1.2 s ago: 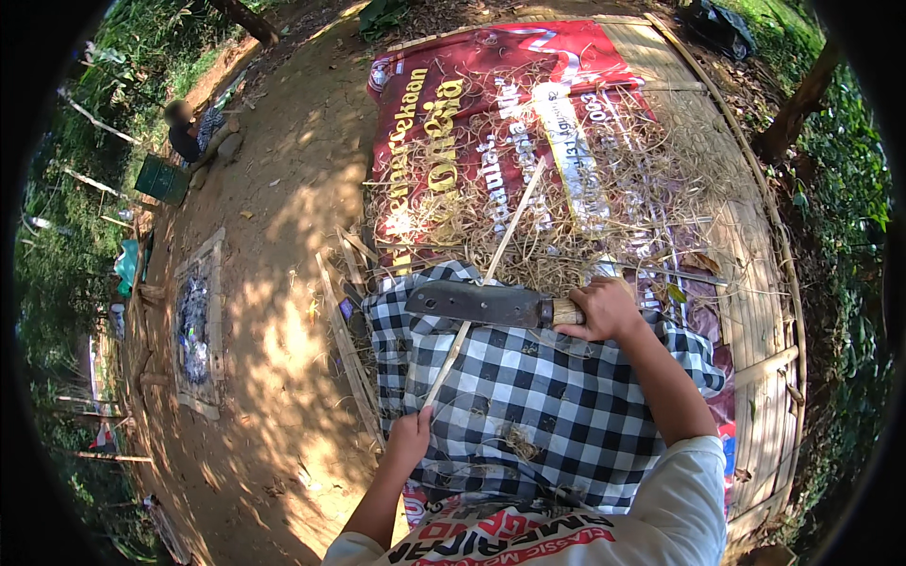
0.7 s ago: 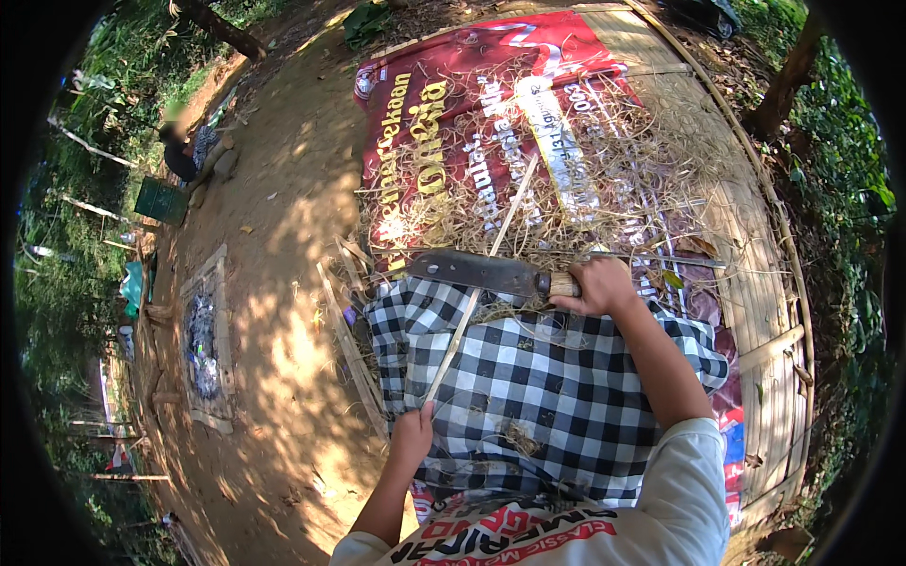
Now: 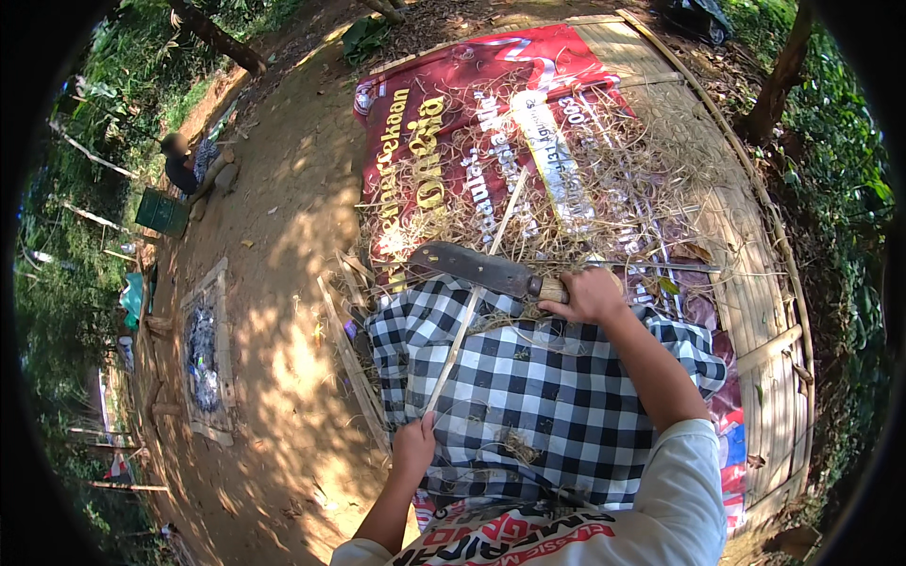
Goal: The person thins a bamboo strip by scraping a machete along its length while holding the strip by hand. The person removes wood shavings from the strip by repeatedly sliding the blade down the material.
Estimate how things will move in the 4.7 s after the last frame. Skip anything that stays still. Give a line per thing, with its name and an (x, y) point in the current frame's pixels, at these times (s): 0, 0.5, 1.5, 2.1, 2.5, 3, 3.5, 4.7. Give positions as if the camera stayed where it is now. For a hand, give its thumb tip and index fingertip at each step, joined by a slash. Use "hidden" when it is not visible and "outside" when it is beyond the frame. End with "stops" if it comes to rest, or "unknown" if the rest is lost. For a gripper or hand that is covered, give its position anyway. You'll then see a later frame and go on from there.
machete with wooden handle: (495, 273) (514, 264) (468, 306) (490, 255) (553, 209) (478, 312) (546, 197) (630, 188)
thin bamboo strip: (470, 304) (478, 309) (476, 305) (478, 298) (492, 304) (484, 296) (489, 296) (466, 321)
right hand: (541, 306)/(573, 286) (559, 290)/(591, 273) (523, 331)/(555, 304) (540, 301)/(573, 279) (592, 258)/(623, 248) (532, 328)/(559, 294) (579, 254)/(611, 250) (635, 258)/(644, 265)

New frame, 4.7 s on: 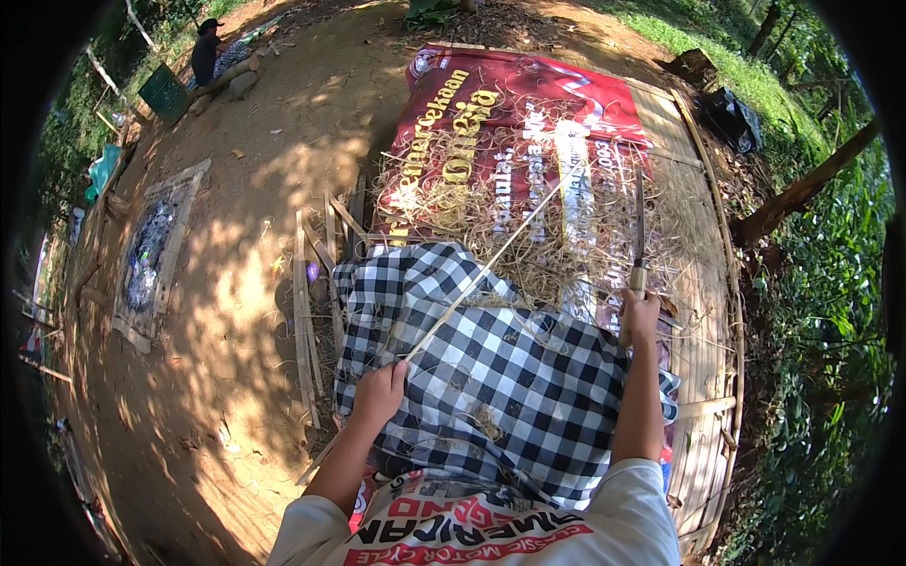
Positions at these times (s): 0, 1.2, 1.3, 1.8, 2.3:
machete with wooden handle: (640, 233) (564, 300) (573, 285) (582, 280) (598, 270)
thin bamboo strip: (464, 293) (472, 322) stops
right hand: (624, 291)/(629, 300) (557, 380)/(564, 376) (575, 370)/(580, 367) (581, 369)/(584, 364) (587, 366)/(590, 360)

